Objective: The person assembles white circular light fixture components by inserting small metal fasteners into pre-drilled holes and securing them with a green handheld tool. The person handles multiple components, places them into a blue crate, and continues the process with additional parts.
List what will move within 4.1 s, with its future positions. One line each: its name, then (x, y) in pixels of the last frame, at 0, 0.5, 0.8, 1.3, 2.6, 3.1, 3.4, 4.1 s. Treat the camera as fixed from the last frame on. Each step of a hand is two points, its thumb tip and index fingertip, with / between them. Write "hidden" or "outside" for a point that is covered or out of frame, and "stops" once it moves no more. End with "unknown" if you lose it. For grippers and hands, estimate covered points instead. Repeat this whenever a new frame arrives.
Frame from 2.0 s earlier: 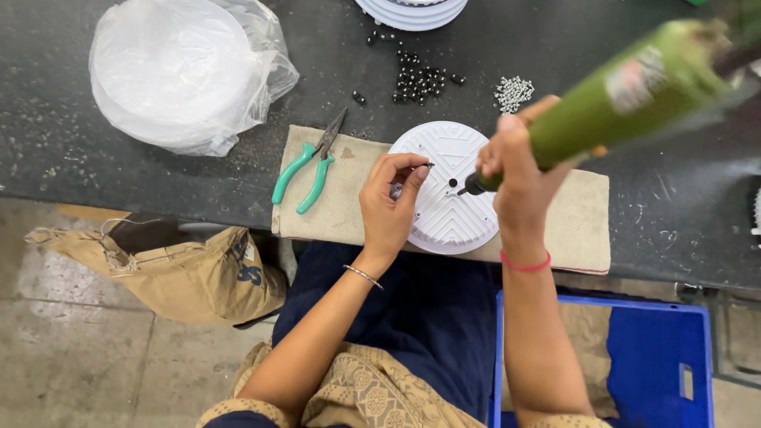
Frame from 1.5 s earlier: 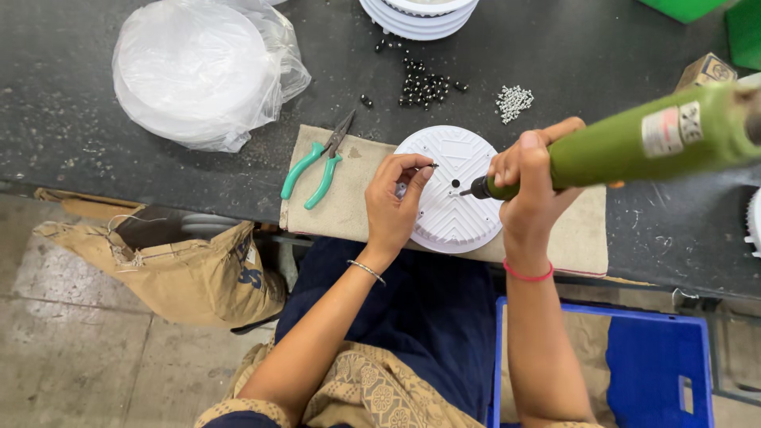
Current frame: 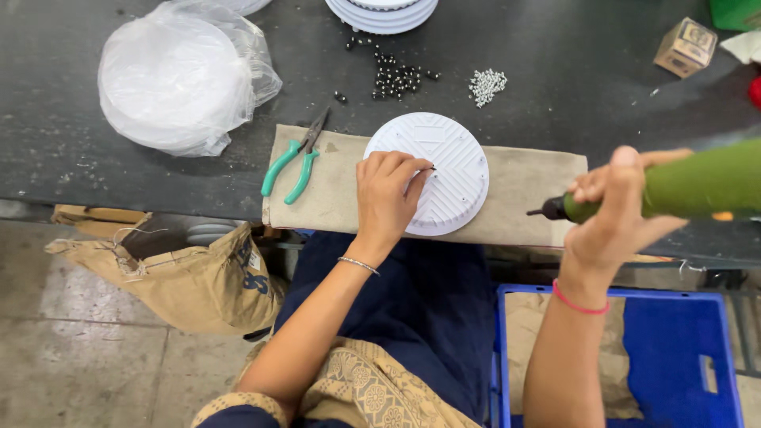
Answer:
green electric screwdriver: (684, 187) (699, 236) (694, 223) (603, 100) (528, 61) (570, 85) (549, 85) (505, 47)
white ribbed round light housing: (428, 174) (442, 177) (440, 175) (428, 173) (410, 155) (412, 170) (410, 168) (404, 151)
left hand: (427, 173)/(427, 167) (429, 186)/(443, 175) (416, 192)/(441, 173) (406, 202)/(434, 174) (400, 187)/(415, 155) (395, 194)/(397, 146) (393, 187)/(385, 135) (391, 175)/(376, 116)
right hand: (624, 154)/(625, 172) (624, 203)/(631, 217) (623, 192)/(629, 207) (516, 98)/(526, 113) (467, 76)/(475, 90) (488, 85)/(497, 102) (480, 87)/(484, 102) (449, 74)/(458, 86)

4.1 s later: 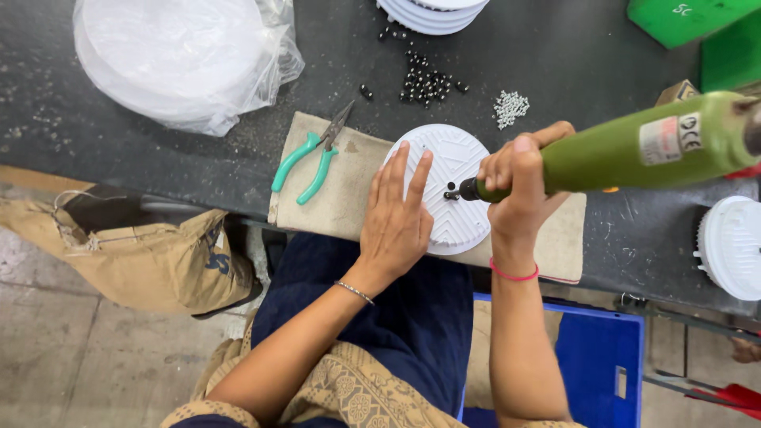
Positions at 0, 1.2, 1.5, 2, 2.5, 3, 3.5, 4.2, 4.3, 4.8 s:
green electric screwdriver: (618, 151) (722, 126) stops
white ribbed round light housing: (444, 189) (411, 242) (410, 219) (469, 215) (449, 212) (428, 200) (430, 201) (446, 210) (453, 211) (461, 202)
small black cable clamp: (451, 195) (394, 225) hidden hidden hidden hidden hidden hidden hidden hidden
left hand: (421, 207)/(426, 152) (379, 279)/(390, 260) (366, 298)/(366, 287) (403, 229)/(430, 228) (401, 205)/(409, 177) (384, 200)/(383, 172) (387, 201)/(385, 169) (410, 211)/(415, 189) (405, 207)/(411, 186) (395, 197)/(404, 162)
right hand: (527, 140)/(531, 153) (554, 206)/(531, 196) (555, 206)/(531, 200) (566, 207)/(541, 202) (553, 205)/(531, 201) (540, 199)/(523, 194) (544, 199)/(525, 196) (536, 206)/(520, 202) (538, 204)/(523, 202) (547, 188)/(535, 192)

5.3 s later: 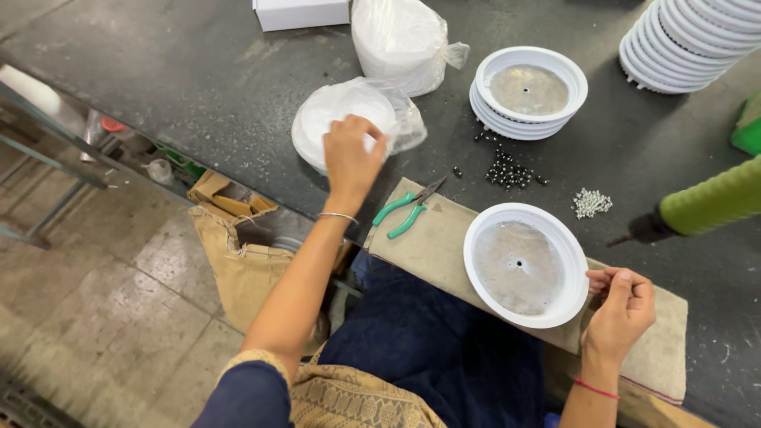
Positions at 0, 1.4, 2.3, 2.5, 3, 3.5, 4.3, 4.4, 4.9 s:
smooth white diffuser disc: hidden (400, 110) (482, 291) (494, 301) (505, 319) (487, 314) (512, 280) (515, 272) (518, 266)
left hand: (386, 135)/(377, 133) (381, 108)/(368, 93) (423, 256)/(428, 237) (445, 277)/(452, 259) (451, 287)/(460, 270) (430, 280)/(437, 265) (458, 258)/(464, 236) (462, 251)/(468, 229) (473, 250)/(474, 225)
right hand: (626, 272)/(613, 274) (620, 273)/(606, 274) (595, 352)/(586, 332) (542, 346)/(551, 326) (552, 368)/(563, 352) (541, 367)/(555, 347) (574, 332)/(581, 316) (578, 323)/(585, 306) (573, 312)/(582, 297)

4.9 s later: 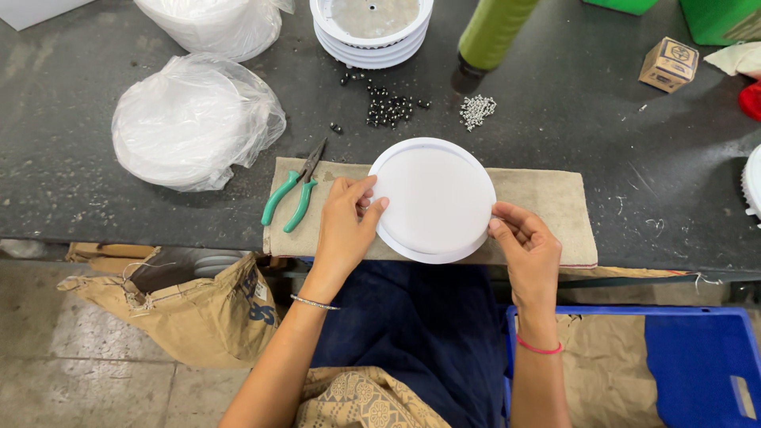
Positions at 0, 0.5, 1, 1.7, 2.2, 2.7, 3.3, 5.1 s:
white ribbed round light housing: (432, 200) (432, 202) (429, 203) (423, 209) (426, 208) (433, 207) (430, 230) (417, 246)
smooth white diffuser disc: (433, 200) (432, 202) (430, 202) (423, 209) (426, 208) (435, 207) (434, 242) hidden
left hand: (385, 203)/(377, 176) (385, 209)/(372, 177) (351, 186)/(342, 163) (392, 181)/(384, 144) (398, 182)/(389, 147) (403, 175)/(384, 159) (398, 249)/(387, 198) (390, 278)/(405, 263)
right hand: (494, 222)/(498, 204) (494, 226)/(501, 207) (512, 244)/(511, 227) (478, 207)/(504, 173) (467, 202)/(492, 170) (494, 234)/(493, 212) (474, 271)/(508, 221) unknown

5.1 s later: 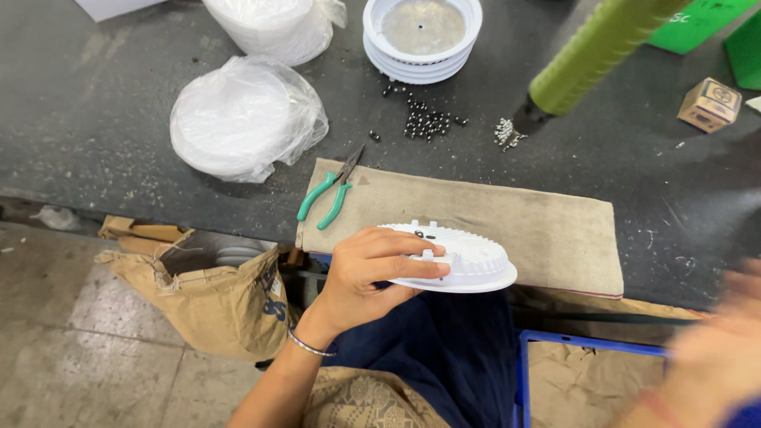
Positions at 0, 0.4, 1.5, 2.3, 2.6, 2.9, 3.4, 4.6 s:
white ribbed round light housing: (452, 254) (452, 259) (447, 259) (445, 261) (446, 262) (447, 261) (447, 262) (427, 263)
left hand: (422, 282)/(440, 269) (426, 286)/(441, 271) (419, 285)/(432, 271) (413, 287)/(431, 275) (414, 287)/(431, 275) (414, 287)/(432, 276) (413, 286)/(433, 276) (385, 287)/(405, 275)

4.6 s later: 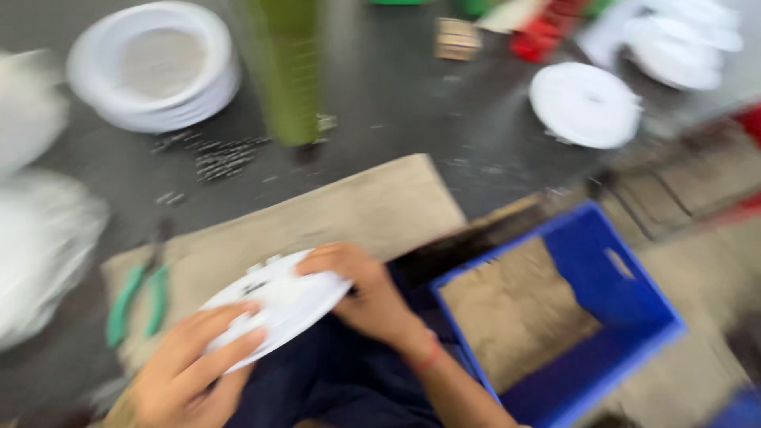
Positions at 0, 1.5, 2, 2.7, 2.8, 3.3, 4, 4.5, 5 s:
white ribbed round light housing: (276, 303) (278, 302) (279, 302) (278, 302) (277, 301) (286, 296) (227, 248) (198, 269) (248, 258)
smooth white diffuser disc: hidden hidden hidden hidden hidden hidden (242, 262) (208, 285) (259, 271)
left hand: (247, 352)/(253, 332) (254, 342)/(261, 326) (258, 341)/(261, 328) (256, 345)/(260, 329) (256, 344)/(260, 329) (262, 338)/(265, 323) (194, 288)/(167, 273) (164, 303)/(141, 295) (208, 296)/(186, 280)
right hand: (319, 293)/(306, 270) (316, 296)/(307, 270) (316, 297)/(306, 272) (315, 299)/(305, 273) (314, 299)/(305, 272) (330, 295)/(331, 237) (275, 270)/(293, 220) (273, 265)/(280, 238) (338, 254)/(342, 232)

